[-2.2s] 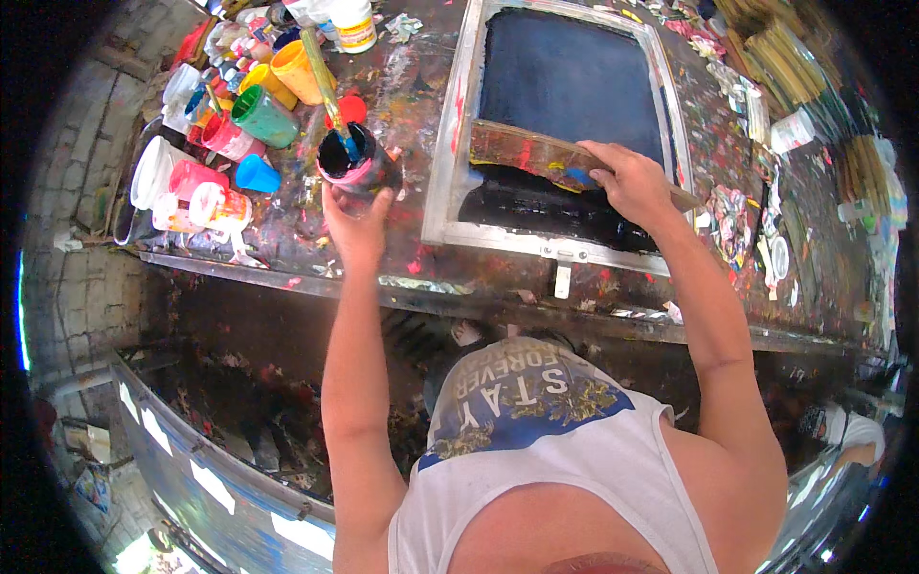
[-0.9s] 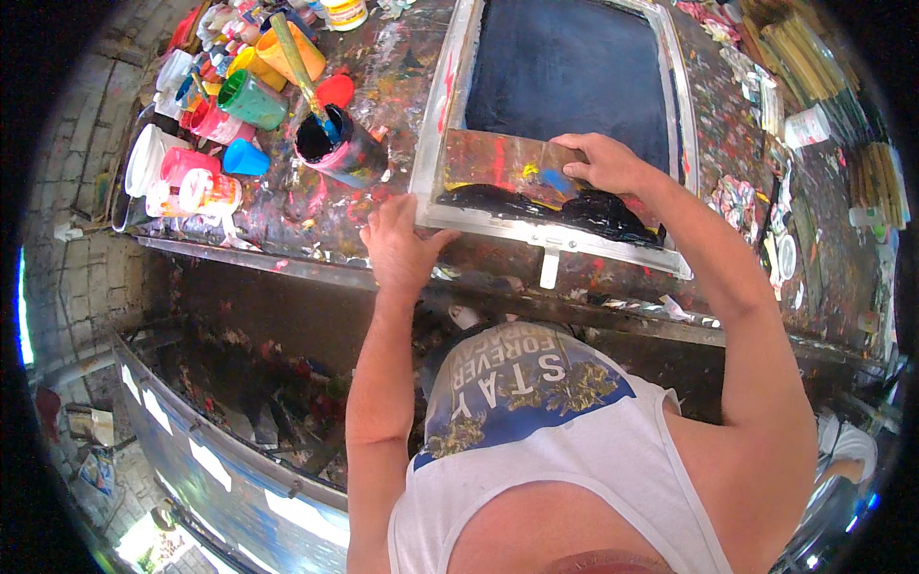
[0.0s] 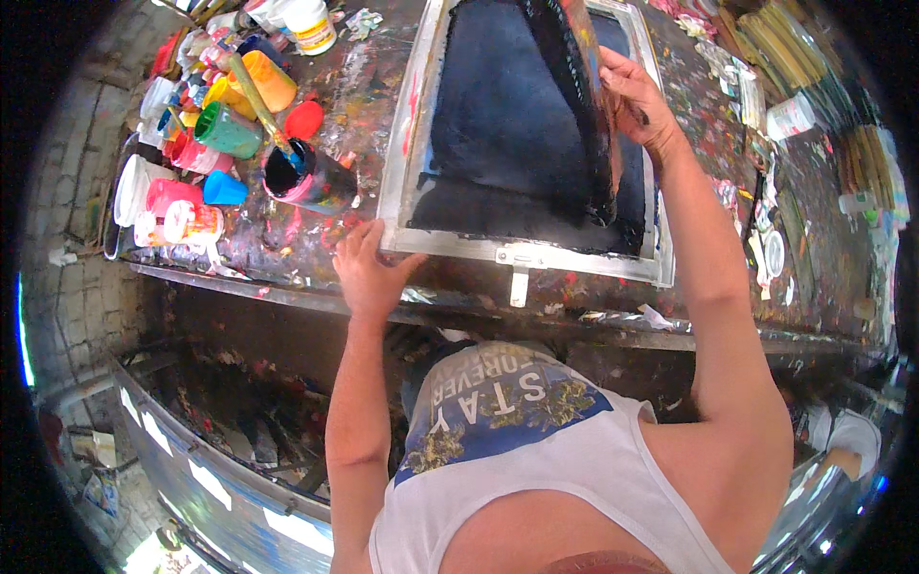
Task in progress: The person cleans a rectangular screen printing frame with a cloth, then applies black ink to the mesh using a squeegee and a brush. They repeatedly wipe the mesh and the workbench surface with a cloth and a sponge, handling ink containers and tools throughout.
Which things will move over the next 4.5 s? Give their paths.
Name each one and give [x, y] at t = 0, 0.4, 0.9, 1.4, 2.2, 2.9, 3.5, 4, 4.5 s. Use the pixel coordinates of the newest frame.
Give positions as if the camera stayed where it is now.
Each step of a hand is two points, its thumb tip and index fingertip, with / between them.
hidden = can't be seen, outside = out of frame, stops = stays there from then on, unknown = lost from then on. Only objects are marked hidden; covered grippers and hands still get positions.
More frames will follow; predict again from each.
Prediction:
paint-stained wooden squeegee: [589, 93] [533, 20] [258, 40] [257, 6] [278, 7] [292, 22] [305, 28] [305, 49] [323, 65]
left hand: [414, 255]/[380, 222] [374, 245]/[340, 224] [231, 235]/[212, 220] unknown
right hand: [598, 72]/[570, 50] outside outside [283, 40]/outside [298, 36]/outside [307, 27]/outside [322, 23]/outside [332, 27]/outside [346, 26]/outside

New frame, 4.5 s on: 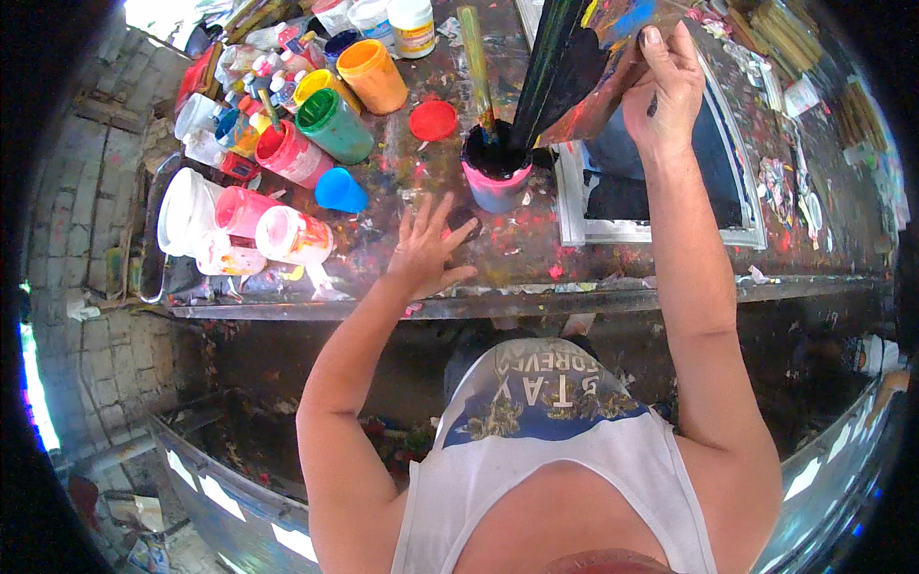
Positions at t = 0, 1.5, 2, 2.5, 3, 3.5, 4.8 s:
paint-stained wooden squeegee: [592, 50] [688, 149] [672, 161] [671, 189] [658, 145] [560, 14] outside
left hand: [469, 269]/[468, 216] [592, 254]/[563, 199] [600, 244]/[556, 194] [599, 243]/[556, 192] [614, 190]/[627, 129] outside [334, 40]/outside
right hand: [650, 30]/[646, 8] [710, 151]/[701, 125] [685, 156]/[671, 136] [687, 183]/[674, 164] [678, 126]/[657, 112] outside outside

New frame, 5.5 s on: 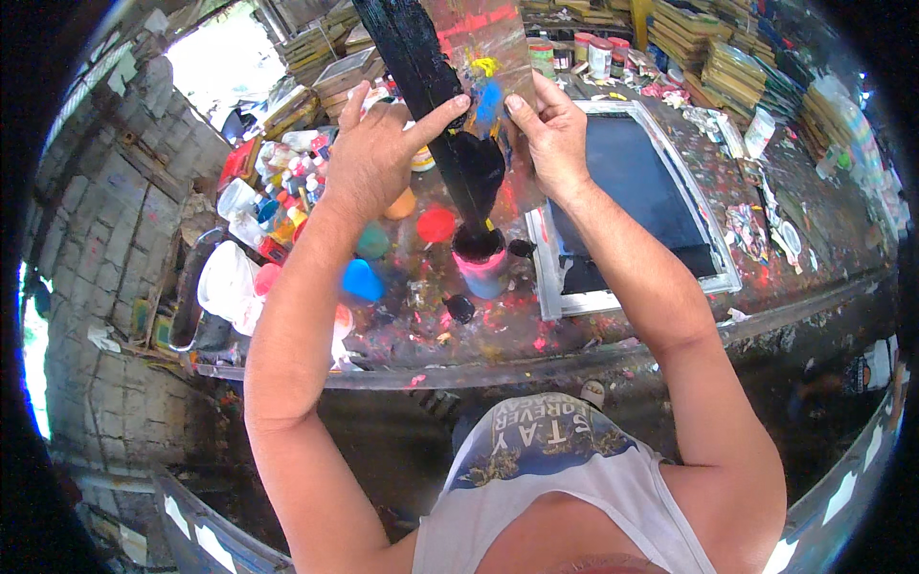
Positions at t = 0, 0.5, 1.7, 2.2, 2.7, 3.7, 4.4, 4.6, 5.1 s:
paint-stained wooden squeegee: [462, 86] [461, 100] [450, 117] [458, 71] [619, 114] [797, 162] [769, 147] [765, 146] [768, 159]
rectangular screen printing frame: [629, 201] [629, 201] [629, 201] [629, 201] [629, 201] [652, 205] [645, 198] stops
left hand: [397, 139]/[467, 103] [428, 208]/[484, 193] [255, 55]/[305, 14] [447, 225]/[442, 173] [511, 327]/[514, 295] [579, 279]/[559, 234] [554, 290]/[515, 258] [547, 292]/[514, 254] [533, 271]/[489, 240]
right hand: [505, 99]/[508, 71] [501, 104]/[506, 75] [495, 105]/[514, 69] [502, 86]/[525, 59] [670, 59]/[671, 47] [818, 163]/[822, 159] [786, 152]/[790, 147] [783, 150]/[786, 143] [786, 165]/[787, 161]

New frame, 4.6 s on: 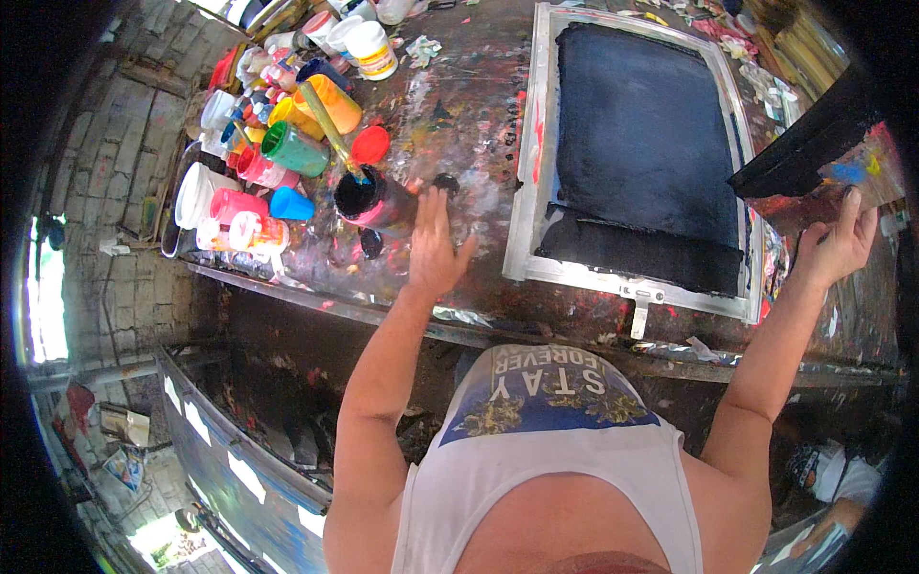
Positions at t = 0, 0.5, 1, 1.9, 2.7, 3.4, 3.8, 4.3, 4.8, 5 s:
paint-stained wooden squeegee: [830, 165] [826, 186] [828, 227] [816, 204] [764, 388] [750, 441] [730, 437] [807, 450] [746, 190] [659, 125]
left hand: [474, 238]/[437, 191] [471, 207]/[427, 165] [472, 227]/[457, 196] [362, 217]/[343, 197] [383, 277]/[384, 231] [347, 283]/[362, 235] [351, 190]/[344, 148] [345, 195]/[328, 178] [262, 256]/[226, 240] [229, 297]/[199, 289]
right hand: [853, 189]/[861, 182] [848, 213]/[851, 206] [848, 257]/[857, 242] [839, 228]/[842, 216] [757, 434]/[792, 430] [738, 501]/[766, 483] [707, 497]/[741, 483] [766, 494]/[787, 478] [763, 235]/[757, 208] [699, 169]/[697, 138]

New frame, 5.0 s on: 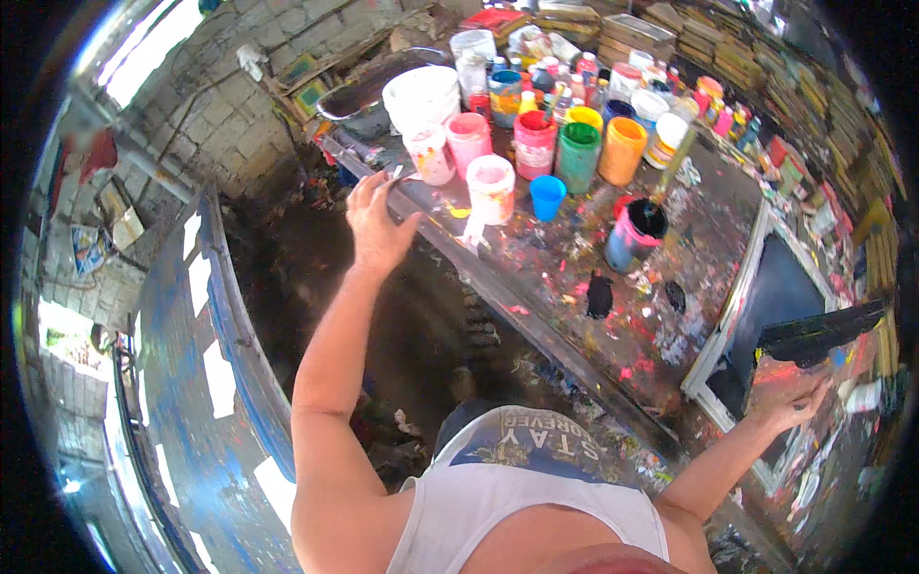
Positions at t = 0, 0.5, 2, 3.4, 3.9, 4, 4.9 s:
paint-stained wooden squeegee: [818, 352] [747, 208] [463, 158] [361, 278] [365, 277] [364, 276] [379, 279]
left hand: [414, 216]/[392, 178] [278, 229]/[255, 211] [407, 110]/[411, 110] [404, 105]/[414, 101] [404, 101]/[410, 99] [404, 102]/[411, 100] [386, 108]/[397, 103]
right hand: [826, 385]/[827, 368] [781, 244]/[775, 223] [400, 157]/[449, 162] [324, 301]/[338, 311] [333, 297]/[348, 311] [333, 296]/[349, 311] [352, 302]/[369, 312]

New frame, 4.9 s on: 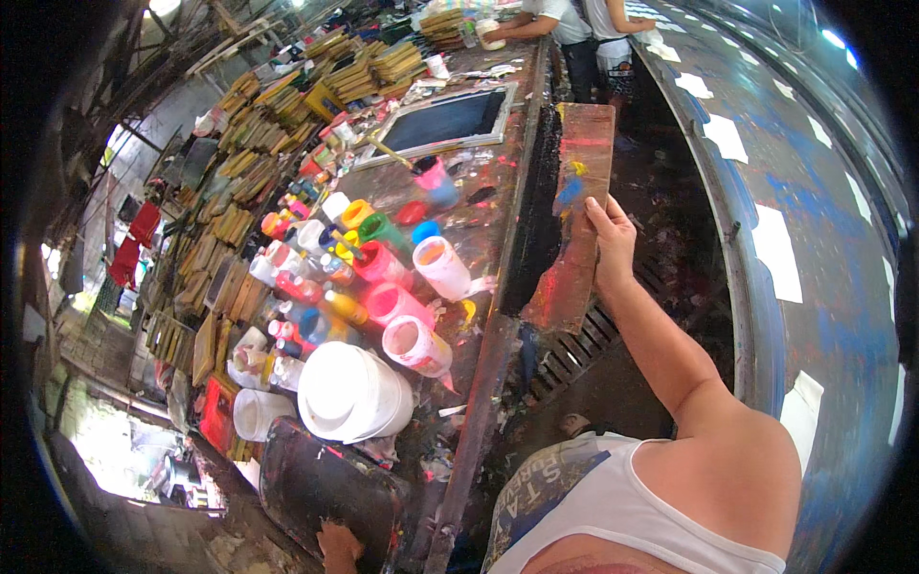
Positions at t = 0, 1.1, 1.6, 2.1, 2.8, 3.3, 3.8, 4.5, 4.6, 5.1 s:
paint-stained wooden squeegee: [563, 208] [622, 205] [638, 206] [610, 202] [585, 208] [568, 204] [555, 190] [381, 310] [355, 345] [316, 424]
brown sponge: hidden hidden hidden hidden hidden hidden hidden [278, 486] [254, 475] [231, 445]
left hand: [354, 542]/[343, 533] [351, 550]/[335, 533] [353, 507]/[336, 499] [348, 503]/[335, 502] [344, 521]/[336, 515] [322, 492]/[323, 500] [309, 489]/[315, 497] [260, 478]/[253, 480] [247, 469]/[244, 470] [224, 440]/[218, 438]
right hand: [590, 199]/[584, 187] [647, 202]/[641, 192] [662, 202]/[657, 190] [633, 197]/[628, 186] [610, 201]/[604, 191] [595, 184]/[585, 184] [588, 182]/[576, 165] [410, 300]/[389, 275] [384, 332]/[359, 307] [330, 409]/[303, 386]

